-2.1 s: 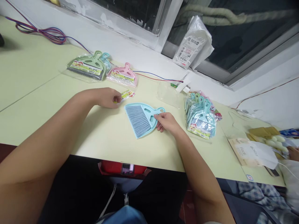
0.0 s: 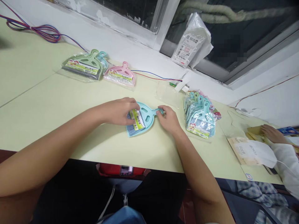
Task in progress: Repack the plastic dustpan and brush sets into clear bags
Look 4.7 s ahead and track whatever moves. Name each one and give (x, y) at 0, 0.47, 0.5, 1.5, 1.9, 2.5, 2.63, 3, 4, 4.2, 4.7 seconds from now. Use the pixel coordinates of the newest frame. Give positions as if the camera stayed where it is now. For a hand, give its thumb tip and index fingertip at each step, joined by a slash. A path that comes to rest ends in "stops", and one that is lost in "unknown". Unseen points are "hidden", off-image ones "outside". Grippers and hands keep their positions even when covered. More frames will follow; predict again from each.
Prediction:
light blue dustpan and brush set: (142, 118) (142, 118) (142, 118) (140, 118) (133, 122) stops
yellow-green printed label card: (137, 119) (137, 120) (137, 120) (137, 119) (130, 122) stops
clear plastic bag: (168, 94) (168, 94) (168, 94) (168, 94) (168, 94) (165, 93) (165, 93) (152, 96) (147, 98) (147, 96) (145, 96)
left hand: (137, 121)/(141, 112) (133, 121)/(141, 115) (133, 121)/(141, 115) (137, 106)/(139, 104) (135, 101)/(135, 102) (129, 96)/(129, 99) (129, 96)/(129, 98) (134, 101)/(133, 102) (133, 108)/(136, 109) stops
right hand: (159, 112)/(158, 108) (158, 112)/(157, 108) (158, 112)/(157, 108) (158, 112)/(156, 108) (149, 109)/(146, 105) (162, 93)/(169, 91) (164, 95)/(169, 90) (160, 97)/(160, 95) (161, 103)/(157, 103) (159, 103)/(156, 103) (154, 103)/(152, 101)

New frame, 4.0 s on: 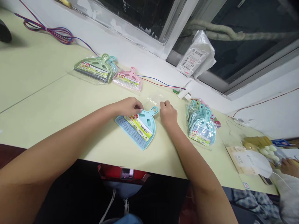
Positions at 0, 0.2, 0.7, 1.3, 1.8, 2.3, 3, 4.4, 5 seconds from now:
light blue dustpan and brush set: (139, 126) (139, 126) (139, 126) (139, 126) (140, 126) (142, 124) (145, 121) (150, 116) (150, 116)
yellow-green printed label card: (139, 126) (139, 126) (139, 126) (139, 126) (139, 127) (141, 126) (144, 121) (150, 117) (150, 117)
left hand: (141, 113)/(143, 114) (141, 111)/(143, 112) (139, 112)/(142, 113) (139, 110)/(141, 112) (139, 111)/(141, 112) (140, 111)/(142, 110) (142, 106)/(136, 111) (139, 107)/(140, 108) (140, 105)/(142, 99)
right hand: (166, 109)/(162, 108) (164, 109)/(161, 109) (159, 108)/(158, 107) (157, 113)/(156, 109) (153, 119)/(152, 122) (155, 119)/(152, 119) (157, 116)/(155, 117) (164, 113)/(165, 114) (164, 117)/(168, 113)

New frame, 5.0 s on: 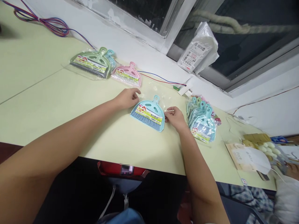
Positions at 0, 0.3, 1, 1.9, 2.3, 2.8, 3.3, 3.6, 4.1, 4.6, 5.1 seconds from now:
light blue dustpan and brush set: (150, 113) (150, 114) (150, 113) (149, 108) (149, 107) (149, 106) (150, 104) (150, 104) (150, 104) stops
yellow-green printed label card: (149, 114) (149, 114) (149, 115) (149, 110) (149, 109) (148, 108) (149, 109) (149, 110) (148, 108) (149, 107) (150, 106)
left hand: (139, 101)/(141, 95) (138, 102)/(140, 98) (138, 104)/(138, 102) (134, 114)/(141, 105) (134, 113)/(141, 106) (133, 112)/(140, 108) (134, 109)/(137, 105) (136, 110)/(137, 104) (136, 109)/(136, 104) (137, 108)/(136, 103) (138, 108)/(134, 103)
right hand: (164, 113)/(168, 110) (165, 112)/(167, 111) (157, 131)/(161, 114) (158, 124)/(162, 113) (158, 124)/(161, 114) (159, 123)/(161, 116) (159, 121)/(162, 117) (158, 120)/(162, 116) (156, 118)/(155, 115) (156, 114)/(155, 111) (159, 115)/(159, 109)

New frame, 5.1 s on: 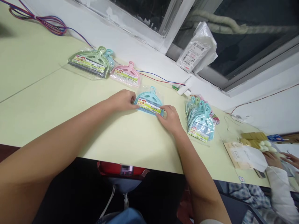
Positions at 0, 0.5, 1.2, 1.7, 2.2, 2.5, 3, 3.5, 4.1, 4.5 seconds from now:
right hand: (159, 115)/(159, 109) (159, 112)/(159, 109) (161, 113)/(158, 113) (161, 112)/(158, 112) (163, 112)/(163, 109) (161, 114)/(164, 108) (160, 118)/(163, 111) (161, 116)/(163, 113) stops

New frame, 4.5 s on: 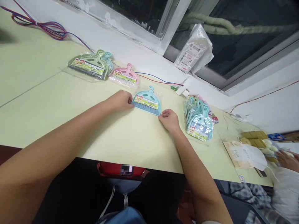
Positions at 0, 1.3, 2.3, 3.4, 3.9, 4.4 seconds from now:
light blue dustpan and brush set: (147, 101) (152, 113) (151, 117) (160, 131) (169, 115) (174, 106)
yellow-green printed label card: (146, 102) (149, 112) (145, 115) (157, 130) (168, 116) (174, 109)
clear plastic bag: (147, 102) (153, 113) (147, 116) (156, 132) (167, 117) (174, 107)
left hand: (133, 106)/(131, 105) (143, 116)/(138, 109) (127, 115)/(129, 105) (138, 106)/(133, 108) stops
right hand: (160, 117)/(162, 115) (173, 110)/(168, 102) (167, 124)/(163, 118) (178, 121)/(176, 122) (174, 102)/(171, 100) (178, 88)/(177, 89)

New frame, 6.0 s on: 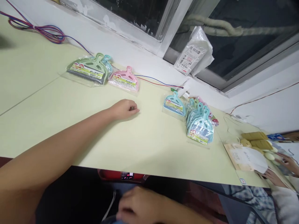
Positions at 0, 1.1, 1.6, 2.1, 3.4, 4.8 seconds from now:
bagged pink dustpan and brush set: (125, 80) (125, 80) (125, 80) (125, 80) (125, 106) (143, 109)
left hand: (138, 111)/(135, 112) (138, 112)/(135, 113) (138, 112)/(135, 113) (131, 103)/(132, 103) (106, 110)/(108, 110) (132, 101)/(130, 100)

